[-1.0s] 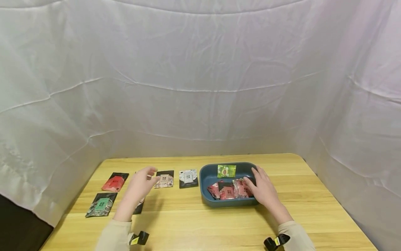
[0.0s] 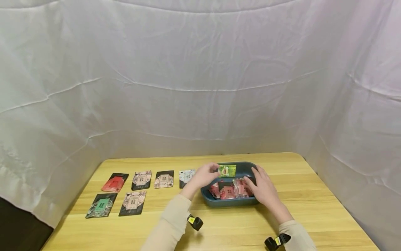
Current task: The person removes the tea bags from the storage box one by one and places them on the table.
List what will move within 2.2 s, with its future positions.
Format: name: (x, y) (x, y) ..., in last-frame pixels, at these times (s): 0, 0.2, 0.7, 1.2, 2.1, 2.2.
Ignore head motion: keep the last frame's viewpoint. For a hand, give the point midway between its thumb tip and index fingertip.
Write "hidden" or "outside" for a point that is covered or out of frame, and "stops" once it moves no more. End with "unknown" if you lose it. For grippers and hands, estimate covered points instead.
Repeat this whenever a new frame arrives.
lime-green Lipton tea bag: (227, 171) (227, 170) (230, 170) (223, 171) (221, 169) (217, 168)
left hand: (222, 170) (225, 173) (227, 174) (219, 170) (216, 166) (214, 165)

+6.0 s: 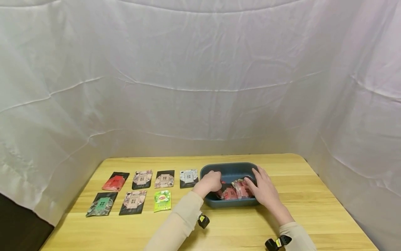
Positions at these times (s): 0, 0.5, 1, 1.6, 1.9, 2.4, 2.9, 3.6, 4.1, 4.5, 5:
dark red and black tea bag: (218, 192) (221, 186) (214, 181) (192, 173) (183, 182) (184, 199) stops
left hand: (221, 185) (223, 181) (214, 175) (188, 165) (181, 172) (187, 186) (187, 186) (189, 178) (206, 172) (223, 177) (228, 183)

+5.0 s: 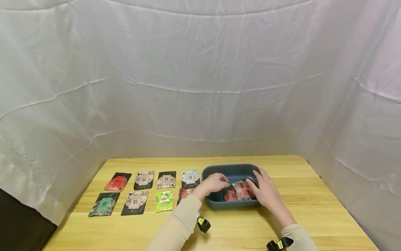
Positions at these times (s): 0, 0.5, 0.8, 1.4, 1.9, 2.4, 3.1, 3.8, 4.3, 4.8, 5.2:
red and black tea bag: (230, 194) (231, 194) (233, 193) (233, 191) (224, 183) (206, 177) (174, 186) (133, 209) (110, 223) (86, 236) (84, 237)
left hand: (230, 184) (230, 184) (230, 185) (231, 182) (221, 170) (199, 165) (167, 174) (130, 192) unknown

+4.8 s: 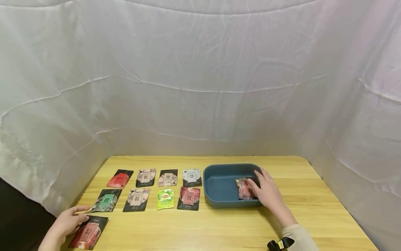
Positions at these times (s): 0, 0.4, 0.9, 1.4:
left hand: (92, 213) (86, 204) (102, 179) (139, 160)

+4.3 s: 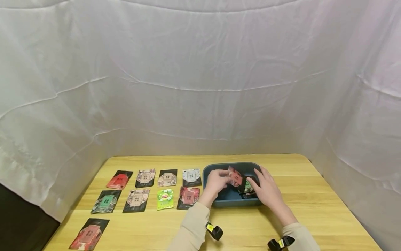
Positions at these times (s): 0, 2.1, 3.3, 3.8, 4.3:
dark red and black tea bag: (236, 178) (146, 197) (125, 231) (128, 227) (128, 227)
left hand: (232, 175) (146, 181) (128, 211) (129, 191) unknown

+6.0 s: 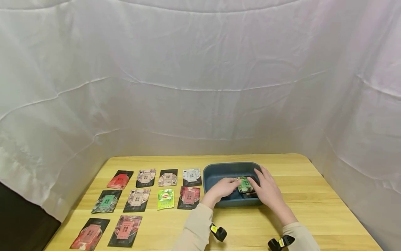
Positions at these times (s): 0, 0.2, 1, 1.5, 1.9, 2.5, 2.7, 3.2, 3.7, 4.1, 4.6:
green and black tea bag: (245, 185) (245, 186) (242, 180) (242, 184) (243, 184) (239, 180) (237, 180) (234, 177) (225, 176) (212, 179) (190, 188)
left hand: (242, 181) (243, 182) (238, 176) (236, 177) (240, 184) (233, 177) (231, 175) (226, 170) (219, 166) (206, 166) (186, 173)

